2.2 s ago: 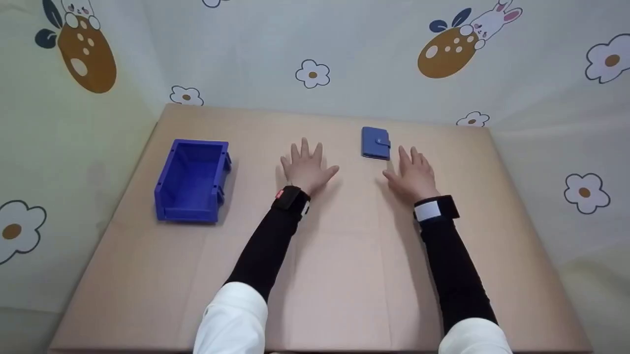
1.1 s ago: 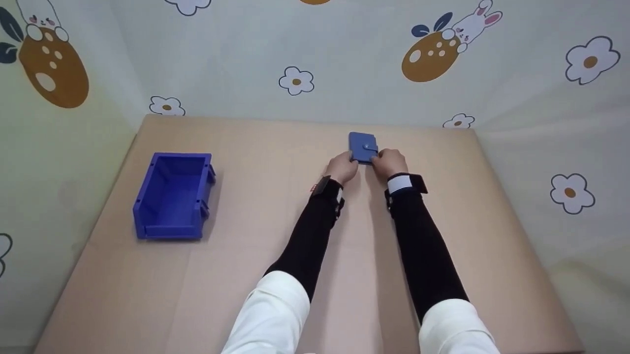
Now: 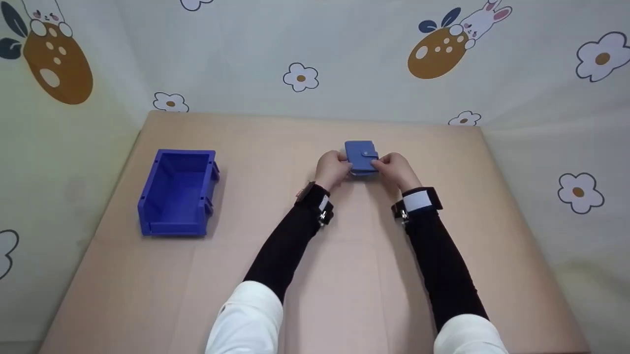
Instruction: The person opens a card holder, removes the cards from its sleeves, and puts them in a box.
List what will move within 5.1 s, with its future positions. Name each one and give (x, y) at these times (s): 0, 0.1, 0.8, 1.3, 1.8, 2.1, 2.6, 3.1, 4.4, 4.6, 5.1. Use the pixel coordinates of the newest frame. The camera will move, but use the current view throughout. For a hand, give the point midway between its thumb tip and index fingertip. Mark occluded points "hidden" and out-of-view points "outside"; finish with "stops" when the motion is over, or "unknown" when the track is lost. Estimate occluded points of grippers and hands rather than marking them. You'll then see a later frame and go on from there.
blue card holder with snap strap: (361, 157) (358, 161) (332, 188) stops
left hand: (343, 166) (340, 170) (312, 197) stops
right hand: (372, 167) (369, 172) (342, 202) (338, 205) (338, 205) (339, 206) (342, 206) (344, 191) (334, 191) stops

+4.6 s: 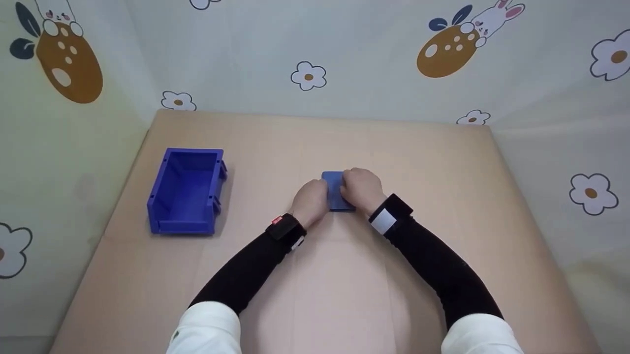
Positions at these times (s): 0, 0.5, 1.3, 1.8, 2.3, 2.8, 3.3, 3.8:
left hand: (321, 200) (320, 200) (320, 201) (319, 201) (321, 199) (340, 195) (353, 202) (355, 204)
right hand: (342, 190) (346, 189) (368, 189) (366, 194) stops

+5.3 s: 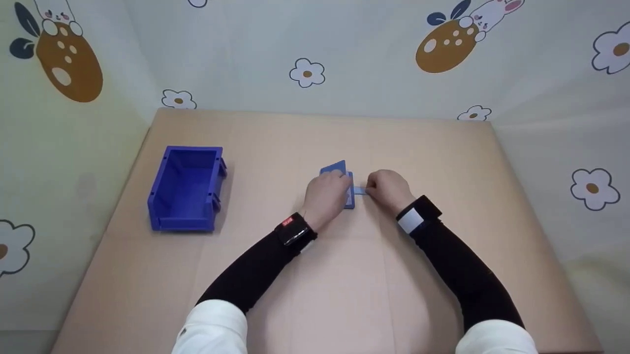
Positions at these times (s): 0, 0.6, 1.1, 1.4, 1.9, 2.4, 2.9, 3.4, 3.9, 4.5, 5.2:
blue card holder with snap strap: (340, 186) (334, 189) (325, 188) stops
left hand: (341, 192) (312, 189) (288, 191) (286, 194) (286, 196) (287, 196) (287, 196) (287, 197) (288, 197) (310, 186) (314, 194)
right hand: (364, 192) (364, 193) (365, 193) (365, 193) (365, 193) (351, 182) (342, 178) (342, 180) (340, 186) stops

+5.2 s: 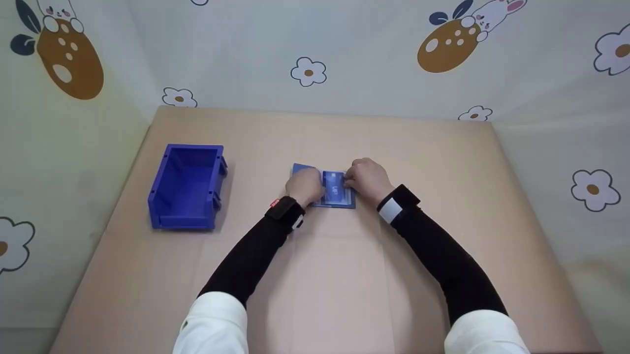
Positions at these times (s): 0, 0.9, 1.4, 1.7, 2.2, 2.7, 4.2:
dark blue VIP card: (334, 187) (333, 187) (332, 187) (328, 185) (326, 184) (321, 182) (292, 158)
left hand: (315, 193) (318, 193) (316, 193) (311, 193) (304, 191) (300, 189) (270, 167)

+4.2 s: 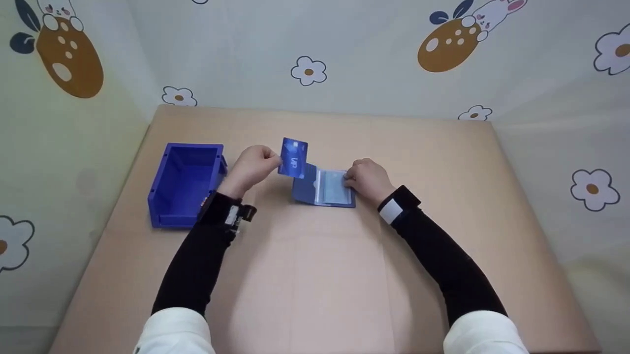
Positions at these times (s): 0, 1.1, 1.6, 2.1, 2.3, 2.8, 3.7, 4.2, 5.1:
dark blue VIP card: (292, 157) (204, 157) (201, 171) (198, 188) stops
left hand: (270, 167) (178, 169) (174, 180) (180, 176) (187, 171) (235, 167) (288, 176) (292, 181) (288, 189)

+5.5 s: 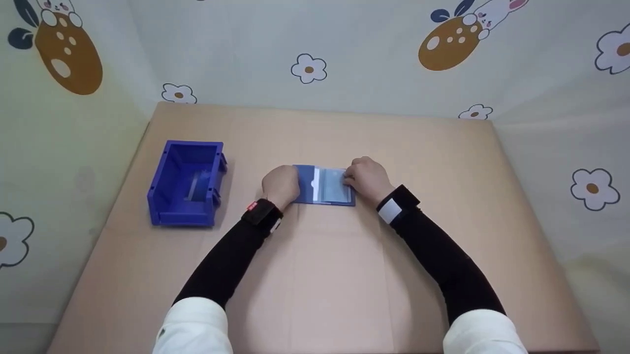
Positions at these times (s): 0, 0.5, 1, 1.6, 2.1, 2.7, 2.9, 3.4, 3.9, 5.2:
left hand: (288, 186) (289, 186) (288, 187) (288, 186) (289, 187) (323, 195) (325, 193) (322, 186) (306, 189) (286, 191)
right hand: (341, 183) (339, 181) (334, 184) (327, 184) (326, 183) (328, 184) (330, 182) (325, 185) (333, 184) (333, 184)

